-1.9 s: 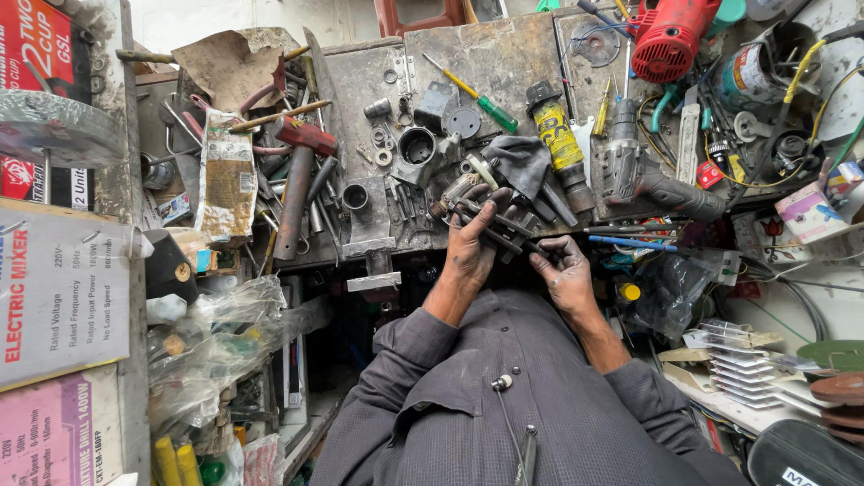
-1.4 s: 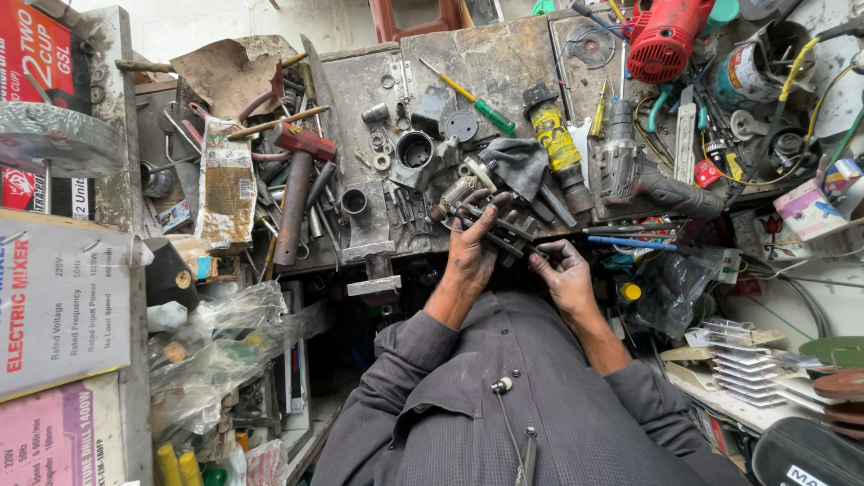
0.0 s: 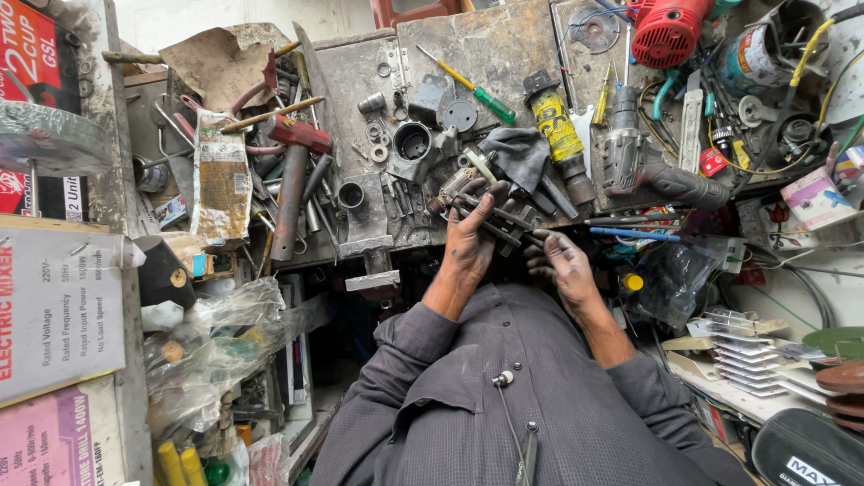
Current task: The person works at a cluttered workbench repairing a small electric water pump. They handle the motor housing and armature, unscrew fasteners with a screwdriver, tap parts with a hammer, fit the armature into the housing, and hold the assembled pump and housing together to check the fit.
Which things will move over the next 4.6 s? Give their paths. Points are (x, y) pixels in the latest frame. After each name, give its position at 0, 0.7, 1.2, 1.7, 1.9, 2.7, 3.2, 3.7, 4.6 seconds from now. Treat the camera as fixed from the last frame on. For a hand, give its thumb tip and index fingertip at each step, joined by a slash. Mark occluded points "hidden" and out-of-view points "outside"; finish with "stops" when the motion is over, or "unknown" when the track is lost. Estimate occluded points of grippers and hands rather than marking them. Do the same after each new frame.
steel bearing puller: (499, 223) (506, 220) (586, 216) (614, 237) (616, 234) (588, 187) (581, 182) (584, 191) (588, 191)
motor armature with white fan: (463, 178) (463, 178) (463, 178) (473, 170) (490, 177) (534, 206) stops
left hand: (486, 199)/(483, 181) (492, 194)/(490, 183) (576, 260)/(545, 175) (492, 179)/(469, 129) (494, 195)/(477, 143) (550, 220)/(538, 175) (565, 222)/(545, 174) (566, 219)/(547, 178) (567, 221)/(552, 182)
right hand: (548, 242)/(535, 241) (541, 241)/(549, 227) (614, 207)/(590, 196) (632, 227)/(622, 223) (639, 228)/(632, 223) (572, 183)/(594, 158) (568, 174)/(594, 154) (572, 179)/(599, 160) (588, 174)/(611, 148)

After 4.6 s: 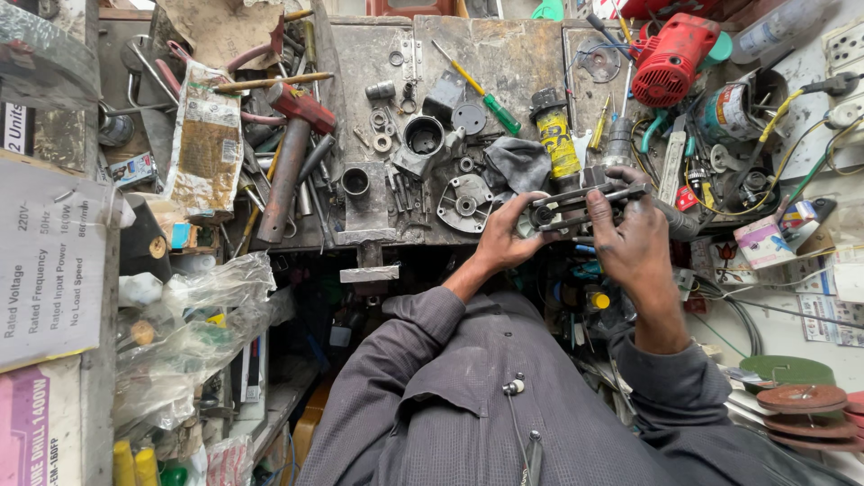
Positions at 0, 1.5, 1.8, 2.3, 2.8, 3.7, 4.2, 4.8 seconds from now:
right hand: (591, 193)/(613, 171) (624, 206)/(630, 189) (635, 213)/(633, 198) (638, 222)/(636, 205) (635, 222)/(634, 204) (643, 217)/(641, 196) (634, 202)/(658, 208) (647, 218)/(660, 213)

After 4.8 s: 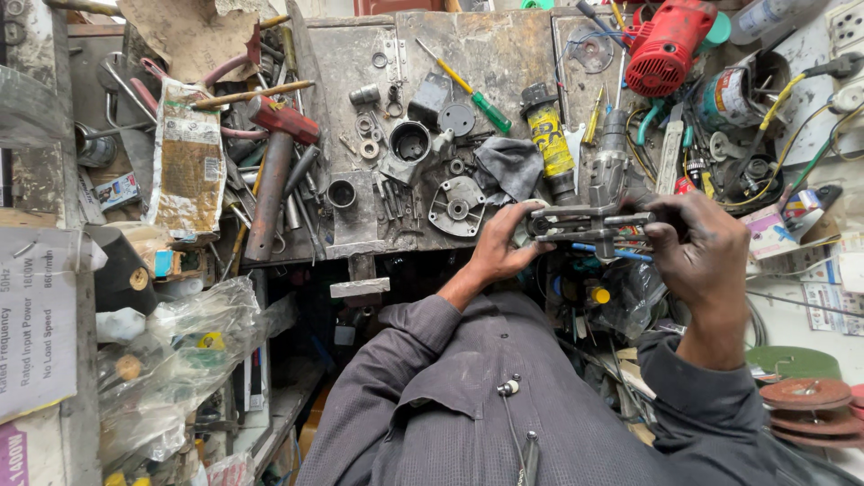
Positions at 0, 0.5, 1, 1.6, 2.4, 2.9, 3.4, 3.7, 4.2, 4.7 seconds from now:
steel bearing puller: (583, 224) (540, 202) (391, 287) (308, 359) (329, 364) (336, 359) (337, 355) (335, 357) (323, 355) (321, 326)
motor armature with white fan: (531, 227) (503, 223) (439, 289) (351, 349) (358, 362) (362, 366) (364, 365) (362, 367) (349, 363) (351, 339)
grey cloth rag: (509, 165) (509, 165) (532, 169) (550, 164) (550, 196) stops
round grey metal disc: (456, 117) (456, 117) (456, 117) (456, 117) (468, 119) (474, 120) (492, 90) stops
thin steel rod: hidden hidden hidden hidden hidden hidden hidden hidden (510, 107) (561, 192)
left hand: (552, 247)/(541, 205) (530, 234)/(514, 202) (444, 302)/(418, 277) (364, 368)/(350, 348) (367, 378)/(333, 348) (372, 378)/(353, 355) (376, 374)/(356, 353) (375, 377)/(355, 355) (360, 375)/(341, 349) (359, 353)/(340, 318)
right hand: (642, 220)/(656, 212) (657, 214)/(650, 218) (532, 192)/(538, 155) (576, 147)/(577, 136) (466, 144)/(462, 81) (467, 142)/(467, 83) (474, 104)/(503, 56) (456, 114)/(481, 106) (500, 115)/(507, 126) (552, 184)/(559, 179)

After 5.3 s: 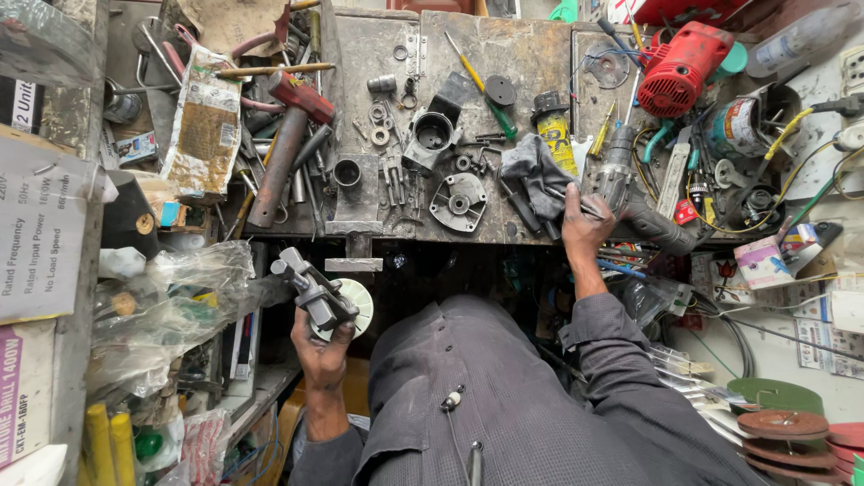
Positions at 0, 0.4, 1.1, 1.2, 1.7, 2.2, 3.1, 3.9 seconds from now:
steel bearing puller: (316, 292) (315, 297) (312, 296) (313, 296) (306, 291) (301, 296) (319, 244) (312, 247)
motor armature with white fan: (344, 309) (343, 315) (338, 314) (337, 314) (333, 311) (328, 315) (308, 279) (308, 286)
thin steel rod: (572, 201) (575, 198) (562, 200) (561, 198) (565, 204) (565, 197) (584, 228) (419, 284)
left hand: (349, 321)/(333, 288) (350, 327)/(332, 293) (346, 325)/(330, 292) (344, 326)/(329, 294) (341, 321)/(322, 287) (336, 325)/(318, 293) (331, 280)/(304, 255) (329, 288)/(312, 263)
right hand: (570, 181)/(573, 202) (571, 178)/(580, 186) (577, 204)/(585, 209) (580, 202)/(588, 212) (570, 211)/(581, 211) (587, 198)/(594, 212) (616, 198)/(604, 204) (425, 286)/(425, 284)

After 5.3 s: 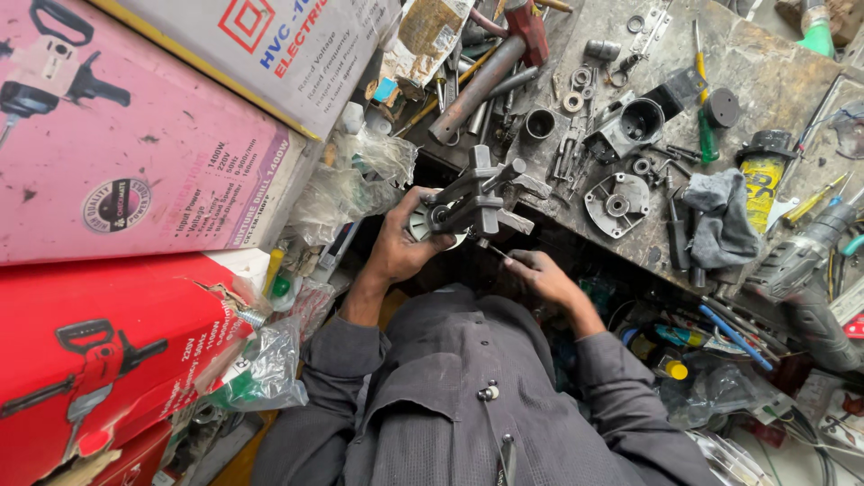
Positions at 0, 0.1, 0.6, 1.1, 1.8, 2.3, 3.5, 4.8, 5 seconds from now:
steel bearing puller: (475, 197) (466, 199) (425, 220) (419, 235) (439, 209) (449, 199) (512, 208) (533, 211) (533, 209)
motor armature with white fan: (435, 221) (431, 225) (393, 236) (392, 248) (409, 231) (410, 221) (437, 177) stops
thin steel rod: (501, 252) (505, 257) (498, 260) (491, 264) (498, 258) (482, 256) (490, 262) hidden hidden
left hand: (457, 241)/(447, 199) (452, 244)/(443, 202) (425, 258)/(411, 213) (420, 270)/(416, 224) (431, 249)/(427, 212) (431, 239)/(425, 199) (466, 213)/(468, 170) (485, 224)/(492, 168) (485, 224)/(494, 168)
right hand: (497, 257)/(497, 268) (511, 269)/(509, 284) (416, 217)/(413, 211) (483, 242)/(462, 271) (500, 253)/(488, 282) (459, 242)/(466, 248) (468, 254)/(474, 259) (429, 211)/(411, 211) (434, 229)/(411, 242)

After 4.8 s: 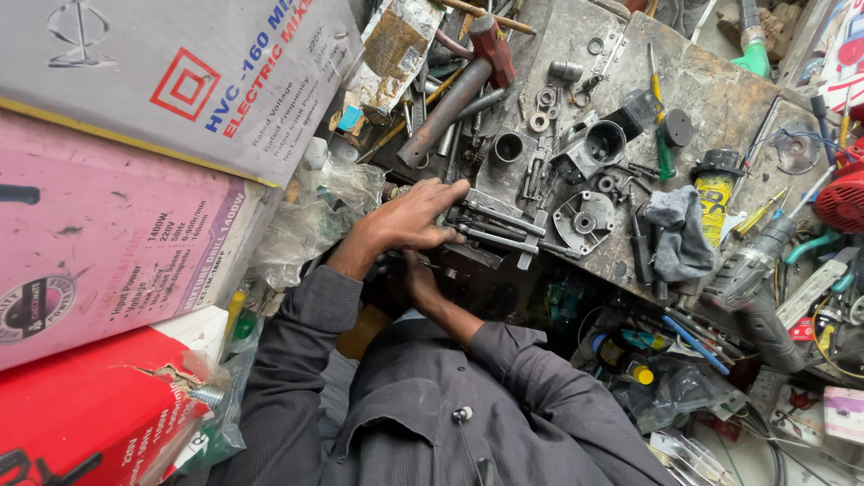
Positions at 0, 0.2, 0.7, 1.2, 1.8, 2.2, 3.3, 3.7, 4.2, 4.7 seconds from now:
left hand: (459, 242)/(463, 185) (458, 243)/(465, 186) (461, 243)/(470, 188) (463, 244)/(472, 191) (463, 247)/(475, 184) (463, 245)/(475, 180) (468, 249)/(479, 181) (468, 246)/(484, 183) (477, 247)/(487, 180) (489, 250)/(488, 184)
right hand: (401, 230)/(382, 229) (407, 248)/(383, 263) (485, 305)/(478, 308) (445, 264)/(437, 249) (406, 241)/(396, 235) (466, 277)/(462, 275) (422, 219)/(404, 211) (445, 252)/(442, 253) (485, 279)/(477, 281) (473, 284)/(493, 289)

